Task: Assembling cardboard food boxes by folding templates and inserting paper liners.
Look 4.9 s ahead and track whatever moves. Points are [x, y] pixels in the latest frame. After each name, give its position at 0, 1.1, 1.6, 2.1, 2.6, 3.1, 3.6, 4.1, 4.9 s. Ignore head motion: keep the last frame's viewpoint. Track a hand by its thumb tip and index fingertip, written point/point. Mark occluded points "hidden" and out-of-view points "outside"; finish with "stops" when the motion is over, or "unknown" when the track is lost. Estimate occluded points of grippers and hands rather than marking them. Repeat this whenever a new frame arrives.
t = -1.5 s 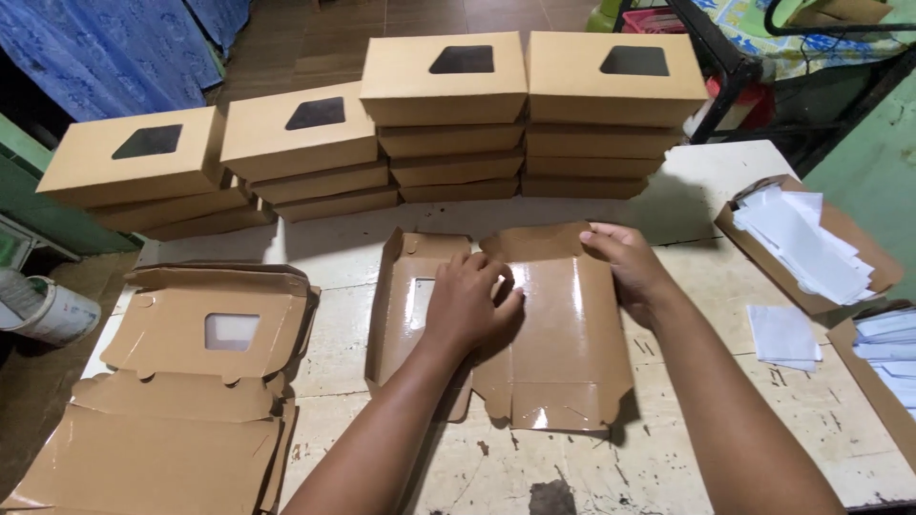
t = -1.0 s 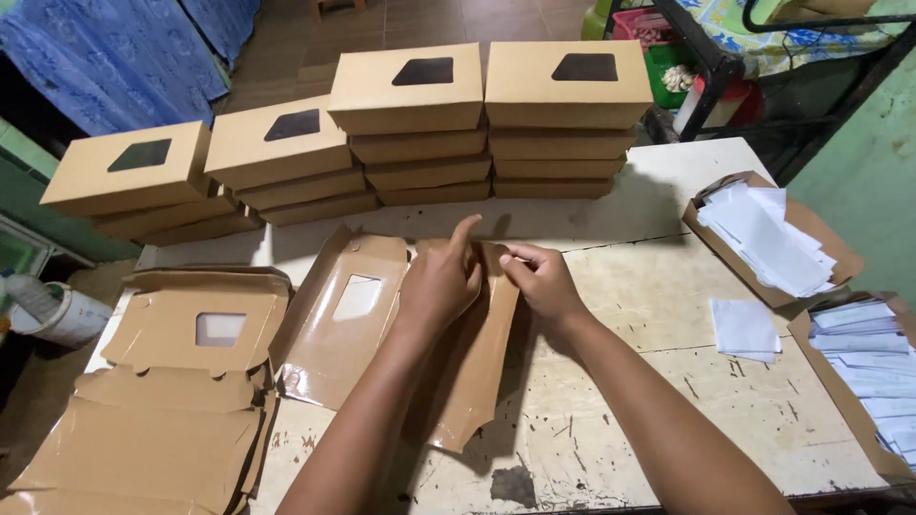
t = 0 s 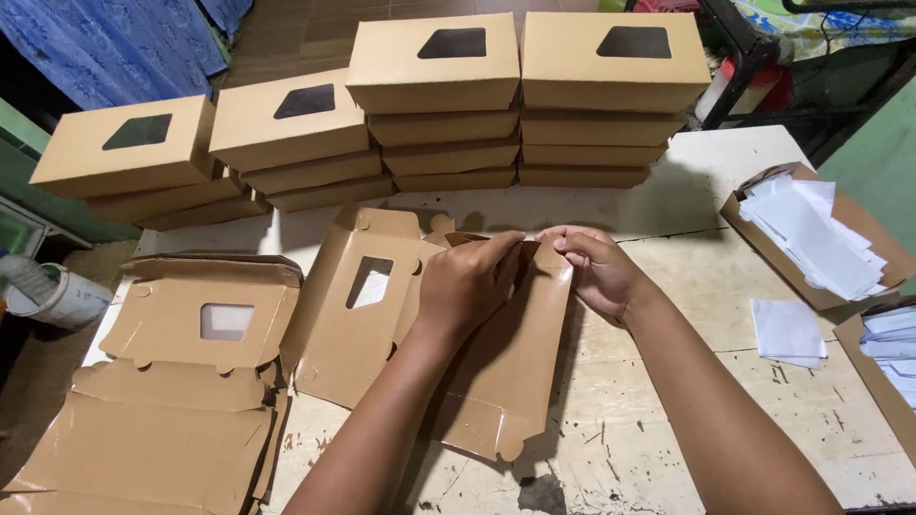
brown cardboard window box: [426, 329] [450, 320] [450, 320] [451, 319] [454, 320] [437, 312] [482, 286] [479, 289] [466, 272]
left hand: [512, 254]/[519, 240] [533, 267]/[541, 260] [543, 271]/[550, 267] [529, 273]/[540, 262] [544, 286]/[553, 266] [515, 260]/[522, 231] [561, 345]/[567, 295] [537, 333]/[547, 327] [509, 289]/[518, 288]
right hand: [555, 246]/[540, 238] [550, 242]/[548, 256] [544, 261]/[544, 270] [538, 255]/[542, 261] [528, 246]/[521, 252] [536, 232]/[528, 241] [591, 203]/[578, 210] [565, 232]/[551, 220] [549, 296]/[565, 298]

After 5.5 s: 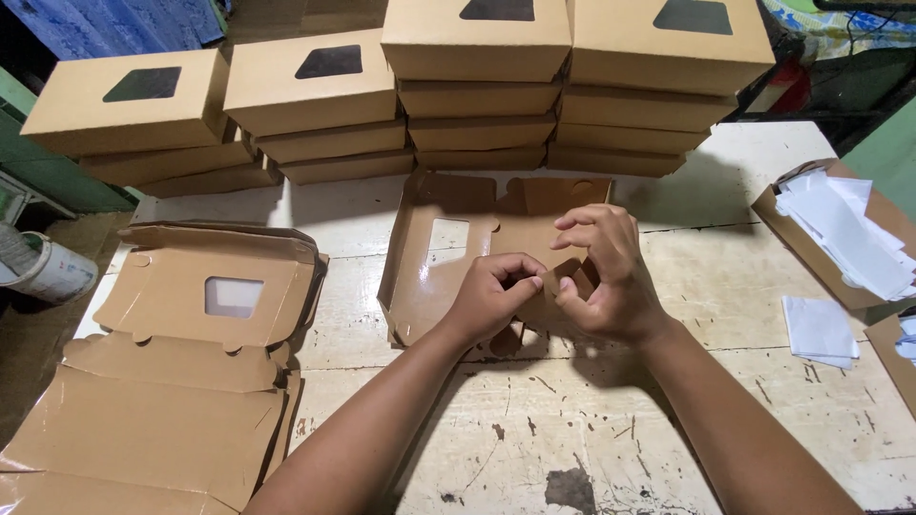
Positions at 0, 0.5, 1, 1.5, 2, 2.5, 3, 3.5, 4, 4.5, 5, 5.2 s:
brown cardboard window box: [498, 252] [498, 251] [499, 251] [499, 250] [499, 252] [492, 274] [465, 221] [460, 167] [612, 272] [613, 265] stops
left hand: [541, 279]/[551, 280] [540, 281]/[549, 284] [537, 282]/[542, 288] [540, 281]/[545, 268] [552, 289]/[559, 284] [650, 464]/[664, 450] [481, 300]/[469, 290] [451, 295]/[494, 282] [530, 251]/[511, 201] [533, 252]/[514, 203] [528, 247]/[512, 203] [528, 245]/[512, 198]
right hand: [561, 282]/[557, 252] [569, 285]/[548, 256] [563, 287]/[539, 272] [557, 269]/[542, 247] [567, 281]/[562, 265] [609, 266]/[594, 260] [631, 275]/[631, 275] [522, 322]/[517, 322] [503, 297]/[514, 273] [518, 286]/[523, 264] [571, 324]/[568, 300] [577, 331]/[571, 306]

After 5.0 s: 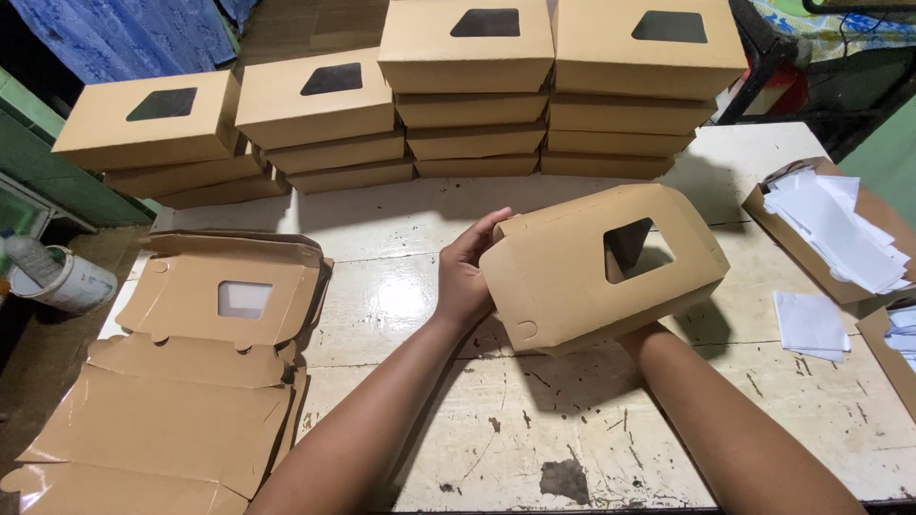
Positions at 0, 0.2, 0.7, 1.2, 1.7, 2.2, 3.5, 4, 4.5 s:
brown cardboard window box: [601, 269] [599, 270] [603, 269] [613, 269] [535, 201] [550, 223] [501, 256] [512, 253] [515, 254]
left hand: [519, 256]/[503, 214] [519, 254]/[503, 210] [526, 259]/[516, 218] [526, 259]/[516, 244] [466, 236]/[471, 240] [465, 238]/[472, 253] [585, 333]/[557, 304] [588, 336]/[576, 324] [585, 329]/[579, 320]
right hand: [566, 330]/[563, 308] [571, 337]/[567, 313] [589, 343]/[579, 315] [579, 297]/[563, 259] [694, 262]/[672, 263] [669, 222]/[636, 217] [583, 302]/[559, 281] [591, 311]/[568, 275] [595, 317]/[565, 271]

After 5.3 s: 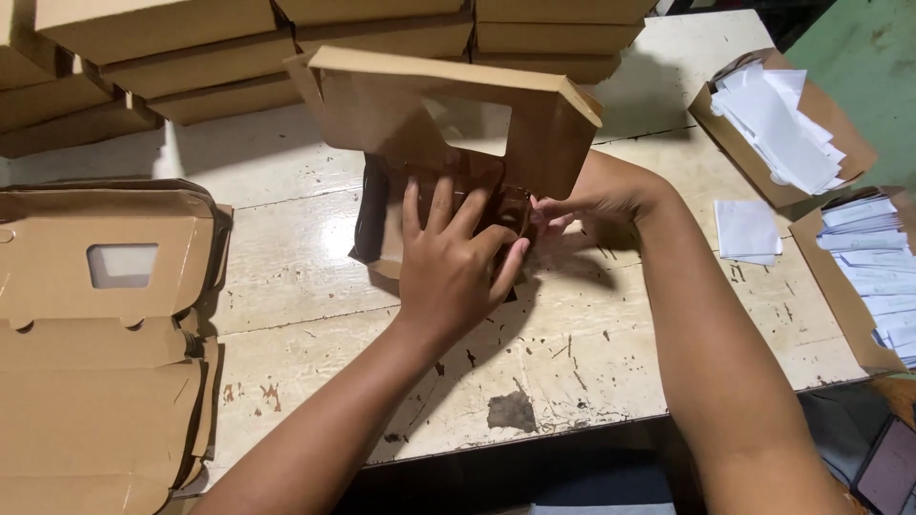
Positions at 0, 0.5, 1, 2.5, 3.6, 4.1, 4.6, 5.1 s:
brown cardboard window box: [451, 172] [450, 156] [428, 162] [395, 175] [473, 166] [519, 162] [534, 172] [539, 165]
left hand: [518, 245]/[502, 243] [522, 240]/[506, 239] [529, 248]/[484, 179] [469, 197]/[467, 193] [348, 147]/[280, 107] [401, 150]/[391, 135] [425, 172]/[426, 159] [435, 183]/[437, 173]
right hand: [532, 214]/[520, 183] [539, 213]/[524, 176] [528, 147]/[537, 139] [488, 178]/[501, 180] [595, 119]/[615, 121] [614, 123]/[630, 116] [466, 194]/[492, 191] [479, 190]/[494, 193]

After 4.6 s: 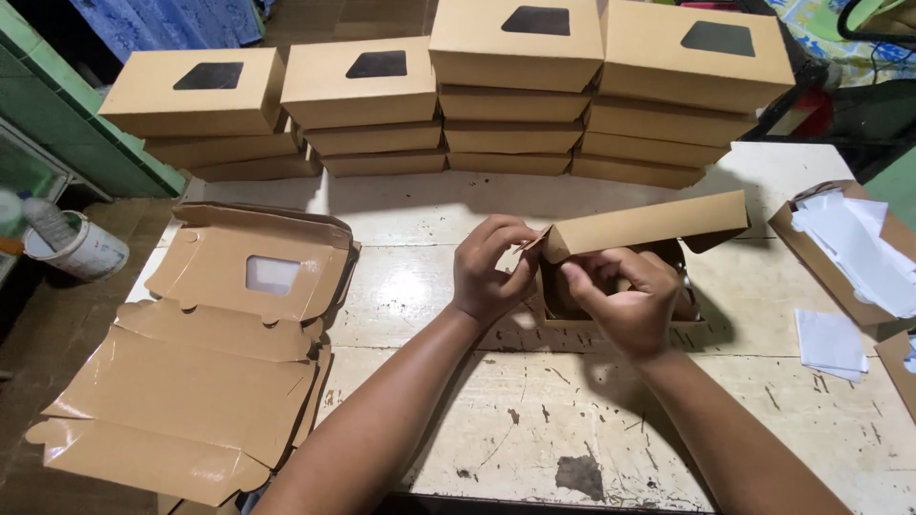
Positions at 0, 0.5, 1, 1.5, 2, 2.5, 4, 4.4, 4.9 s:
brown cardboard window box: [630, 257] [632, 253] [631, 256] [633, 254] [639, 250] [583, 223] [569, 263] [564, 256] [559, 257]
left hand: [535, 244]/[538, 234] [542, 254]/[544, 246] [547, 249]/[539, 246] [554, 256]/[560, 246] [570, 265]/[570, 253] [527, 218]/[504, 174] [520, 237]/[510, 259] [522, 234]/[516, 254] [515, 239]/[513, 251]
right hand: [565, 267]/[587, 268] [571, 266]/[584, 271] [567, 272]/[577, 273] [562, 263]/[572, 267] [570, 265]/[593, 265] [687, 232]/[701, 218] [783, 178]/[788, 152] [843, 255]/[865, 245] [902, 246]/[878, 257]

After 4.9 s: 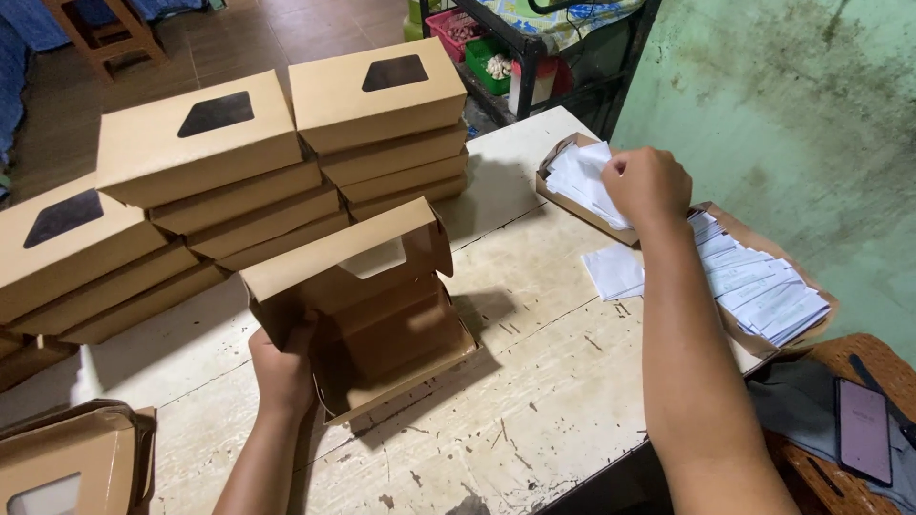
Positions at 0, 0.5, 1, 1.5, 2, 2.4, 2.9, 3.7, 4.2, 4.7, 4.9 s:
brown cardboard window box: [365, 312] [374, 307] [394, 302] [379, 306] [385, 307] [379, 317] [344, 320] [329, 314] [359, 317] [398, 304] [385, 302]
white paper liner sheet: [595, 179] [494, 179] [371, 373] [374, 358] [382, 344] stops
narrow white paper strip: hidden hidden hidden hidden hidden hidden hidden [716, 268] [537, 281] [389, 384] [392, 379]
left hand: [311, 318]/[314, 330] [319, 317]/[323, 331] [326, 318]/[328, 328] [315, 309]/[313, 336] [323, 318]/[321, 332] [323, 338]/[325, 332] [321, 326]/[318, 313] [319, 336]/[311, 324] [322, 324]/[314, 315] [340, 316]/[335, 313] [325, 315]/[323, 310]
right hand: [619, 172]/[609, 187] [488, 209]/[491, 209] [371, 421]/[387, 385] [375, 453]/[373, 383] [390, 430]/[392, 372] [444, 311]/[432, 253] [743, 277]/[712, 282] [738, 280]/[710, 268] [555, 287]/[560, 286] [403, 384]/[412, 384] [423, 359]/[414, 337]

